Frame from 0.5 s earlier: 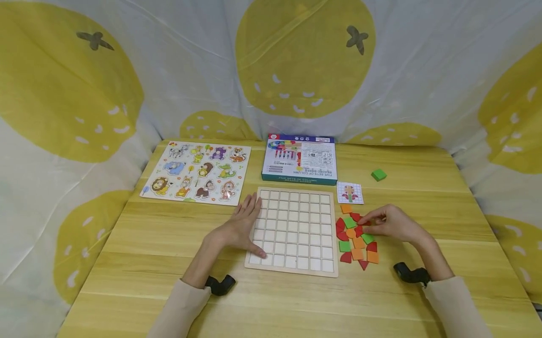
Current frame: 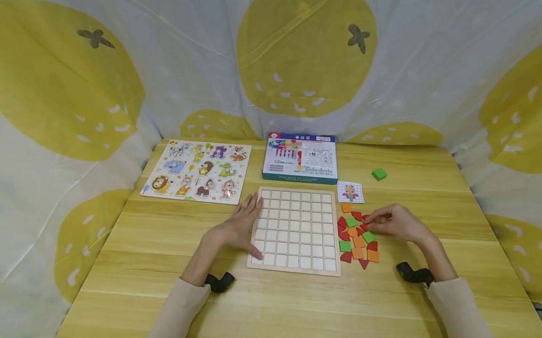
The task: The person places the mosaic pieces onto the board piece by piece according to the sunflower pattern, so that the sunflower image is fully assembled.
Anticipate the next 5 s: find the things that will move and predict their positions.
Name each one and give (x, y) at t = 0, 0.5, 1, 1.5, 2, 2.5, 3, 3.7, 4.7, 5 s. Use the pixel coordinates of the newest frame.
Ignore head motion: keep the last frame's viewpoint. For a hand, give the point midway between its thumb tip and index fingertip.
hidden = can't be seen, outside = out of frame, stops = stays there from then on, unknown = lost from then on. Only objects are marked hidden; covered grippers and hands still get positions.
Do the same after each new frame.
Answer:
red triangle mosaic piece: (365, 224) (364, 224) (364, 225) (365, 224) (367, 224) (367, 224) (367, 224) (348, 209) (309, 204) (307, 204)
right hand: (362, 228) (359, 227) (360, 228) (360, 227) (364, 226) (362, 228) (362, 227) (343, 211) (304, 207) (301, 206)

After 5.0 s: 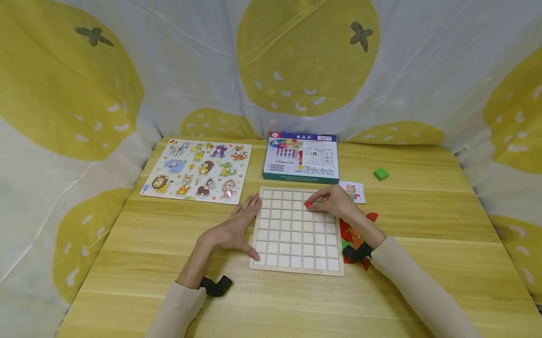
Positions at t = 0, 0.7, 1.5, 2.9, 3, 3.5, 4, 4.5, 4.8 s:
orange square mosaic piece: (348, 207) (348, 207) (348, 207) (348, 207) (348, 207) (347, 208) (348, 208) (323, 207) (304, 206)
right hand: (302, 206) (302, 206) (303, 207) (342, 209) (346, 209) (345, 209) (344, 211) (318, 210) (299, 209)

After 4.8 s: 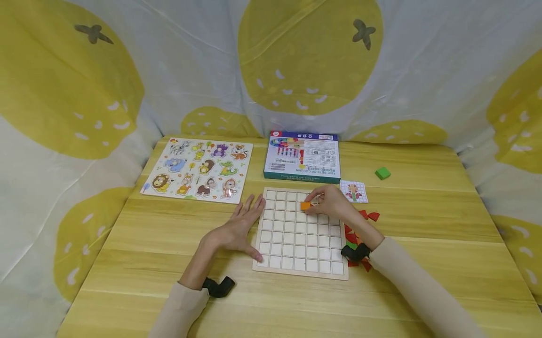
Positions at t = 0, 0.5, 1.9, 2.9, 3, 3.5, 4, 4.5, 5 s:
red triangle mosaic piece: (346, 223) (346, 223) (346, 223) (354, 223) (354, 223) (350, 221) (347, 218) (308, 204) (291, 204)
right hand: (300, 209) (298, 208) (344, 214) (345, 226) (346, 226) (343, 225) (341, 220) (302, 205) (284, 206)

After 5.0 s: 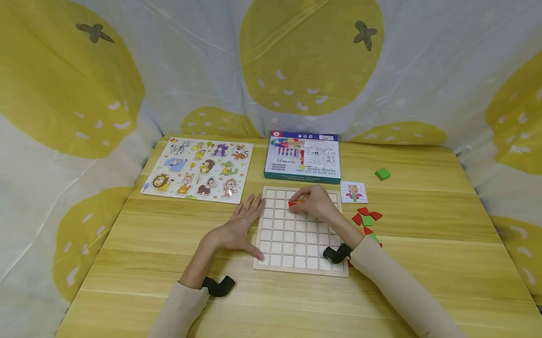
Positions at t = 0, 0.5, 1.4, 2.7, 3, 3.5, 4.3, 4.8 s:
right hand: (284, 206) (284, 206) (282, 205) (301, 201) (337, 207) (361, 231) (362, 234) (364, 235)

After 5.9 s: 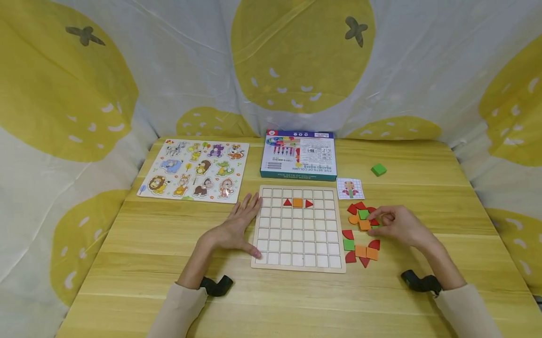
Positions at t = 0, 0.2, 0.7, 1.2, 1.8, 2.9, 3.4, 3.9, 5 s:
orange square mosaic piece: (365, 225) (356, 217) (314, 212) (310, 213) stops
right hand: (363, 227) (355, 220) (312, 215) (306, 215) (303, 215) (339, 214) (359, 233) (354, 221) (349, 227)

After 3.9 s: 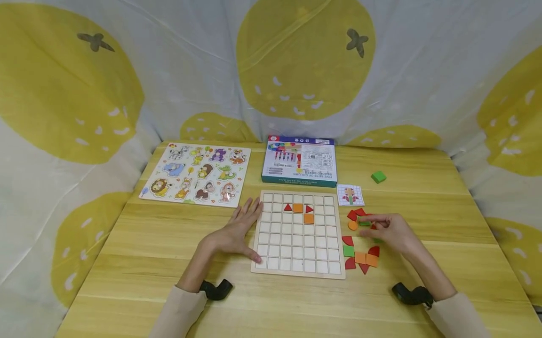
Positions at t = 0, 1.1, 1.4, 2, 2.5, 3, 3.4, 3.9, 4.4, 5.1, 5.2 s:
orange circle mosaic piece: (352, 225) (354, 230) (352, 226) (307, 214) (299, 217) stops
right hand: (354, 227) (349, 232) (347, 228) (301, 217) (294, 219) (292, 218) (292, 217) (334, 217) (364, 222) (361, 229) (358, 231)

